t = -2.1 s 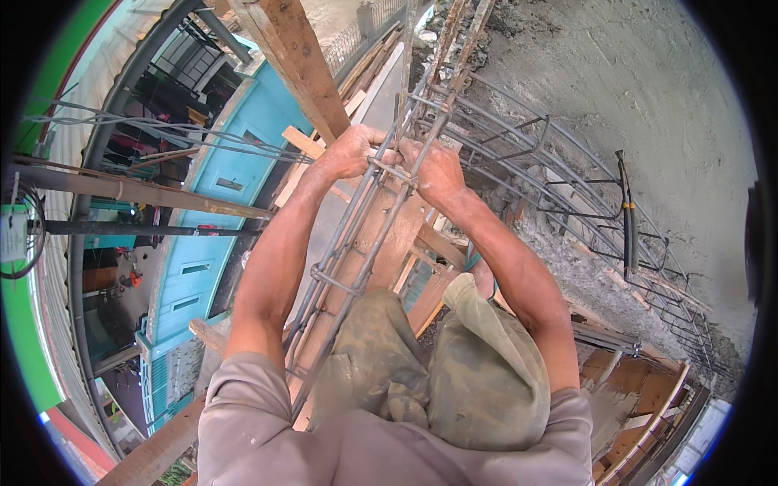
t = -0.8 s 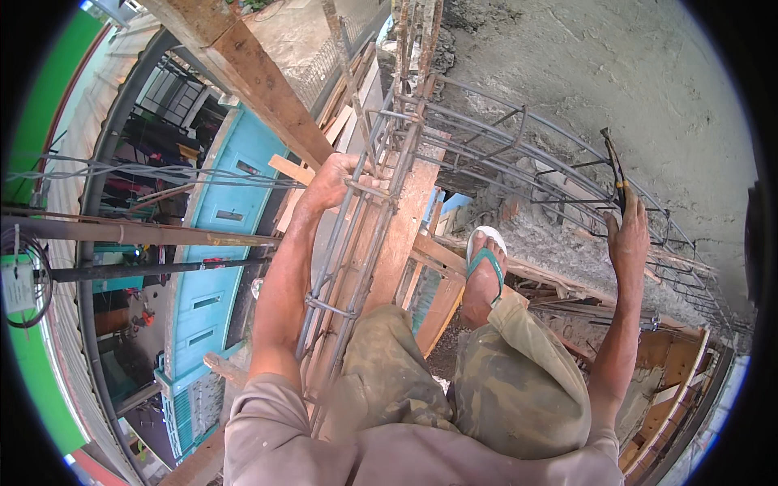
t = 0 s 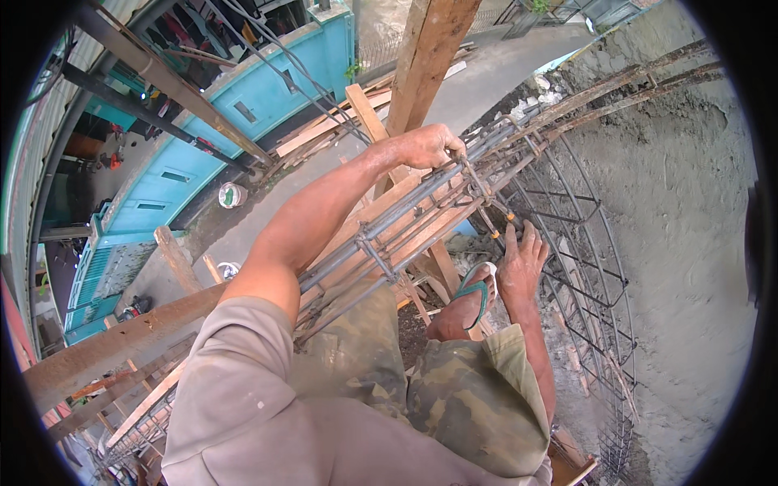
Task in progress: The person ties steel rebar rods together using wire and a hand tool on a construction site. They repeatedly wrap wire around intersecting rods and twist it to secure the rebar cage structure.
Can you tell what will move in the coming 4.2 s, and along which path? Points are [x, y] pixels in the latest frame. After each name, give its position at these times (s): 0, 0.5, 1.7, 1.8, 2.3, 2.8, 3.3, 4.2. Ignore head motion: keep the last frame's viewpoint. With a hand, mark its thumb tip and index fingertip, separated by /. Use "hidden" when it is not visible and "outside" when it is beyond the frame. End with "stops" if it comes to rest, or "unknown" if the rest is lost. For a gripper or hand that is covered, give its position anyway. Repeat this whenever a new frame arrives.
left hand: [451, 171]/[456, 167] [458, 172]/[459, 167] [512, 264]/[501, 251] [502, 239]/[506, 237] [501, 192]/[506, 203] [509, 194]/[507, 208] [501, 195]/[505, 208] [505, 189]/[508, 206]
right hand: [511, 255]/[513, 229] [520, 239]/[520, 212] [507, 249]/[510, 238] [503, 254]/[505, 241] [513, 268]/[518, 255] [508, 261]/[516, 246] [507, 264]/[513, 258] [521, 257]/[533, 232]

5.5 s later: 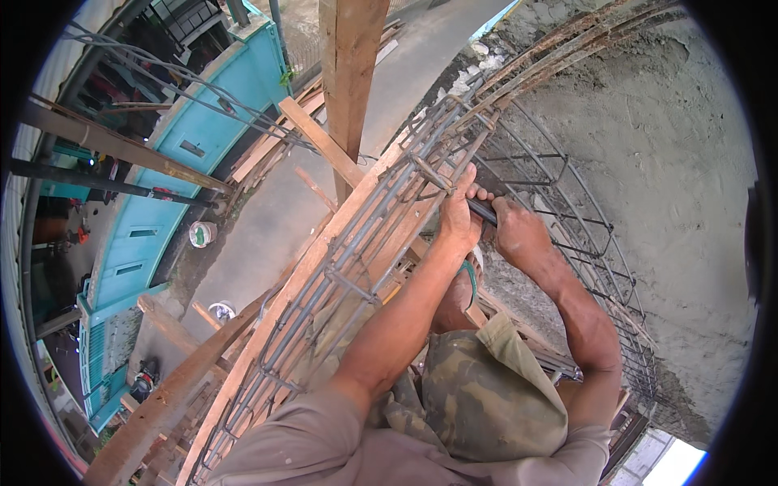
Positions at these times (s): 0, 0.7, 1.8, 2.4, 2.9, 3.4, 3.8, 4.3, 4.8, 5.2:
black-handled pincers with orange bands: [472, 204] [464, 202] [463, 208] [464, 204] [456, 205] [459, 221] [566, 260] [595, 185] [589, 170] [569, 118]
left hand: [462, 167]/[469, 185] [453, 169]/[464, 184] [457, 172]/[469, 186] [455, 169]/[465, 184] [457, 172]/[465, 184] [473, 191]/[486, 197] [547, 259]/[533, 234] [477, 303]/[463, 287] [279, 416]/[238, 393] [289, 415]/[251, 383]
right hand: [498, 222]/[499, 211] [488, 237]/[497, 210] [487, 240]/[502, 200] [486, 229]/[488, 218] [490, 239]/[486, 220] [486, 252]/[478, 249] [561, 280]/[578, 259] [582, 215]/[601, 195] [578, 178]/[598, 160] [549, 176]/[566, 118]

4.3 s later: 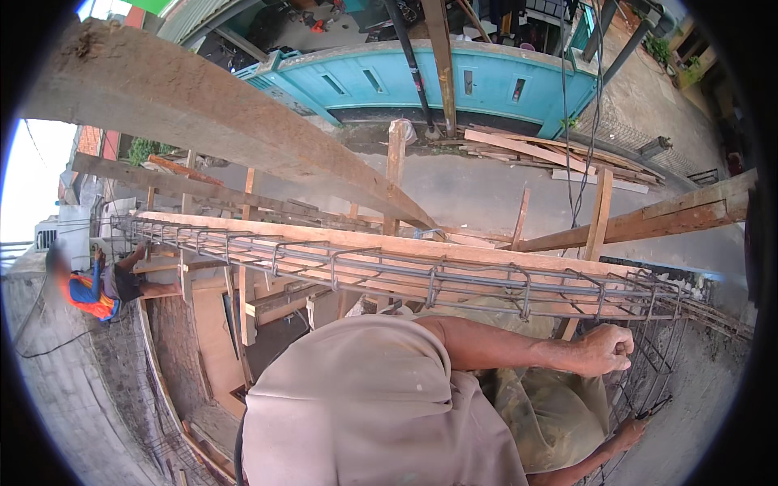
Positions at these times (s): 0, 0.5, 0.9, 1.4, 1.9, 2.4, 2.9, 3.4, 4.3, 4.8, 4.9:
black-handled pincers with orange bands: [648, 416] [658, 402] [692, 351] [645, 415] stops
left hand: [622, 364]/[621, 353] [478, 306]/[485, 266] [469, 312]/[478, 270] [460, 304]/[471, 267] [445, 297]/[461, 265] [459, 249]/[468, 222] [471, 255]/[460, 232] [488, 262]/[481, 243] [487, 268]/[491, 250] [485, 271]/[488, 255] [486, 279]/[490, 263]
right hand: [635, 414]/[651, 417] [657, 391]/[672, 395] [675, 353]/[698, 341] [544, 378]/[575, 354] [539, 414]/[554, 411] [572, 334]/[577, 325] [585, 318]/[598, 307] [586, 350]/[594, 345] [603, 308]/[618, 290] [580, 296]/[593, 276] [583, 315]/[598, 295]

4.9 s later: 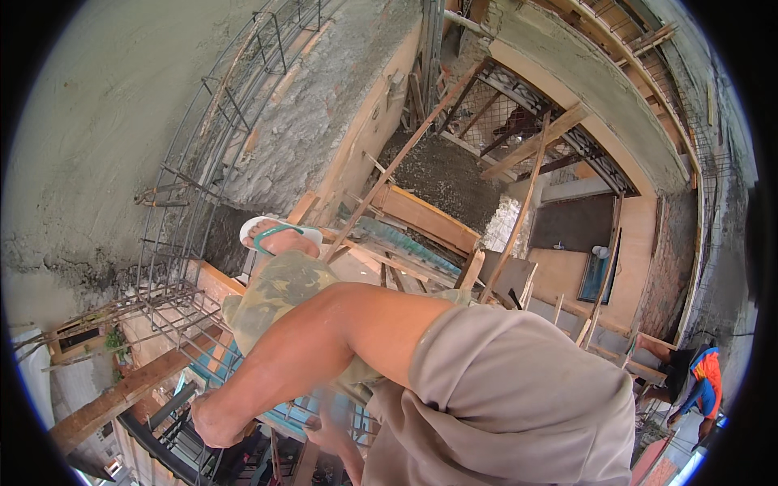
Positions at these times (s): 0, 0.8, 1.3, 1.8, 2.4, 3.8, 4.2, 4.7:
bundle of thin tie wires: hidden hidden hidden hidden [602, 424] [579, 438] [524, 475] [519, 475]
left hand: [321, 404]/[315, 414] [323, 390]/[313, 396] [322, 414]/[307, 424] [601, 476]/[593, 469] [585, 453]/[594, 436] [593, 470]/[593, 464] outside outside
right hand: [246, 422]/[235, 424] [292, 429]/[280, 417] [277, 405]/[266, 389] [277, 400]/[267, 387] [269, 394]/[262, 383] [285, 417]/[275, 411] [490, 476]/[485, 480] [490, 464]/[486, 459]

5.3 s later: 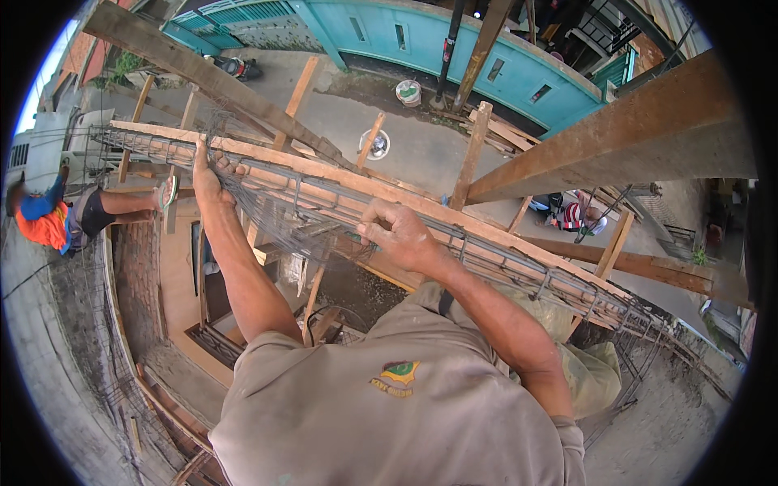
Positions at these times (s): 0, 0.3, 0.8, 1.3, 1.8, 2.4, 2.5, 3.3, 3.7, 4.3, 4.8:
bundle of thin tie wires: [261, 213] [237, 220] [208, 213] hidden hidden hidden hidden hidden hidden hidden hidden
single strand of tie wire: [340, 228] [373, 238] [624, 340] [664, 412] [676, 374] [627, 468] [607, 473] [611, 384] [615, 362] [627, 346] [634, 344]
left hand: [198, 141]/[218, 152] [194, 153]/[203, 162] [196, 141]/[183, 156] [206, 132]/[193, 145] [576, 278]/[575, 181] [652, 313]/[647, 308] [667, 313]/[666, 308] [576, 409]/[575, 406] [586, 373]/[586, 370] [636, 340]/[632, 336] [644, 339]/[640, 334]
right hand: [361, 229]/[365, 233] [396, 242]/[396, 246] [631, 341]/[630, 348] [677, 404]/[673, 411] [678, 389]/[677, 388] [630, 476]/[627, 475] [608, 484]/[603, 483] [618, 398]/[618, 389] [619, 366]/[621, 359] [615, 357]/[616, 347] [620, 354]/[623, 343]

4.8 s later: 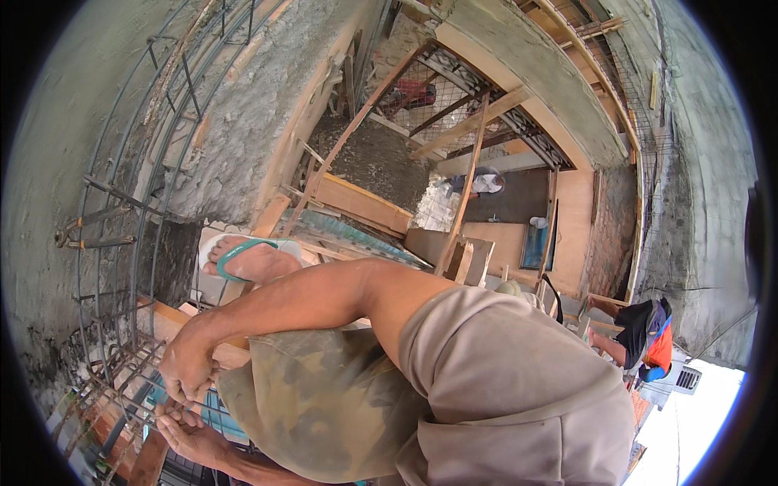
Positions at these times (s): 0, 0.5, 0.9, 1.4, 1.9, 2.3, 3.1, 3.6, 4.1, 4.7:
single strand of tie wire: [170, 405] [172, 388] [170, 395] [171, 384] [148, 402] [143, 403] [149, 416] [153, 413] [152, 407] [141, 412]
left hand: [160, 416]/[160, 401] [167, 404]/[171, 393] [173, 452]/[170, 444] [150, 430]/[148, 406] [157, 425]/[154, 402] [151, 421]/[151, 404] [154, 424]/[155, 419] [161, 420]/[155, 418] [153, 413]/[147, 402] [151, 409]/[146, 404]
right hand: [196, 399]/[194, 403] [194, 387]/[195, 392] [193, 325]/[192, 326] [188, 327]/[185, 330] [144, 378]/[133, 382] [145, 387]/[141, 386] [147, 400]/[145, 398] [152, 405]/[150, 400] [150, 406]/[148, 400] [133, 415]/[128, 414]

